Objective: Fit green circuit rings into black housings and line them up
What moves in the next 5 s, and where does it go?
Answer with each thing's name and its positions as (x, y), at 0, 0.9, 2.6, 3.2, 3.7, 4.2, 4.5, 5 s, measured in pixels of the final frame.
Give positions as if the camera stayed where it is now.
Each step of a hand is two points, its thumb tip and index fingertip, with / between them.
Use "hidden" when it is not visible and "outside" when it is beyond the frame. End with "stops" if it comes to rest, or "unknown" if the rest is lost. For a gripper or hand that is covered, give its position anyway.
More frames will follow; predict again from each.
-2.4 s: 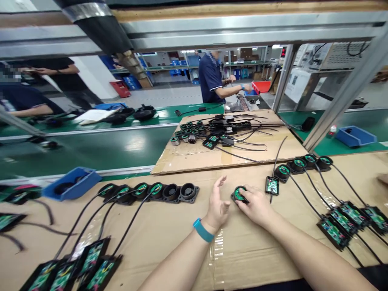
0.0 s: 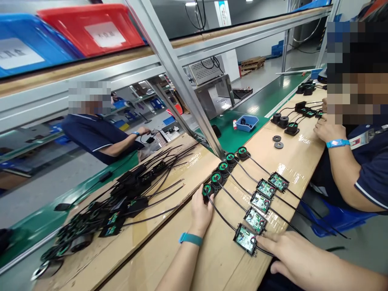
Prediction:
black housing with green ring and wired circuit box: (208, 191) (209, 188) hidden (224, 166) stops
black round housing: hidden hidden outside (130, 286) (142, 272) (124, 290) (124, 284) (135, 282)
green circuit ring with wired circuit box: hidden hidden hidden hidden (16, 289) outside (163, 254) (170, 257)
left hand: (212, 195)/(203, 184) (214, 194)/(212, 184) outside (163, 263)/(155, 255) (171, 252)/(165, 239) (147, 272)/(139, 258) (141, 272)/(127, 269) (147, 277)/(132, 272)
right hand: (275, 266)/(254, 243) (220, 165)/(227, 159) unknown

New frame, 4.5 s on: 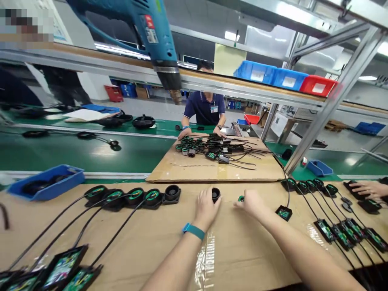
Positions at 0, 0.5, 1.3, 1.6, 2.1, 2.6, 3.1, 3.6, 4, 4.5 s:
black round housing: (215, 194) (217, 199) (217, 200) (217, 200) (225, 205) (228, 209) (227, 209) (228, 209) (229, 210) (231, 211)
green circuit ring with wired circuit box: (242, 199) (239, 205) (235, 213) (234, 212) (235, 202) (231, 208) (229, 206) (230, 207) (230, 208) (233, 209)
left hand: (220, 197)/(216, 188) (222, 203)/(217, 192) (219, 206)/(219, 190) (223, 205)/(219, 194) (227, 211)/(227, 196) (226, 215)/(230, 199) (229, 216)/(231, 200) (231, 217)/(232, 201) stops
right hand: (237, 203)/(246, 200) (235, 210)/(236, 203) (232, 220)/(235, 208) (236, 217)/(231, 203) (234, 208)/(236, 196) (227, 216)/(236, 207) (237, 219)/(234, 197) (231, 214)/(230, 201) stops

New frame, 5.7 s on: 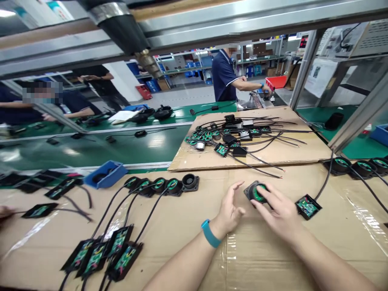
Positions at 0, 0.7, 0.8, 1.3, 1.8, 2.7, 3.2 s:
black round housing: (256, 193) (255, 195) (256, 197) (260, 202) (261, 197) (307, 191) (336, 177)
green circuit ring with wired circuit box: (259, 192) (256, 193) (256, 195) (260, 200) (262, 193) (309, 185) (338, 176)
black round housing: (190, 182) (190, 182) (190, 182) (190, 182) (186, 183) (221, 181) (220, 181)
left hand: (245, 213)/(242, 182) (245, 200)/(242, 186) (247, 199)/(243, 186) (252, 206)/(252, 189) (213, 178)/(204, 170) (223, 183)/(221, 171) (225, 183)/(219, 170)
right hand: (254, 200)/(254, 189) (256, 202)/(257, 187) (270, 204)/(274, 187) outside/(306, 239) (254, 210)/(257, 185) (310, 189)/(314, 196) unknown

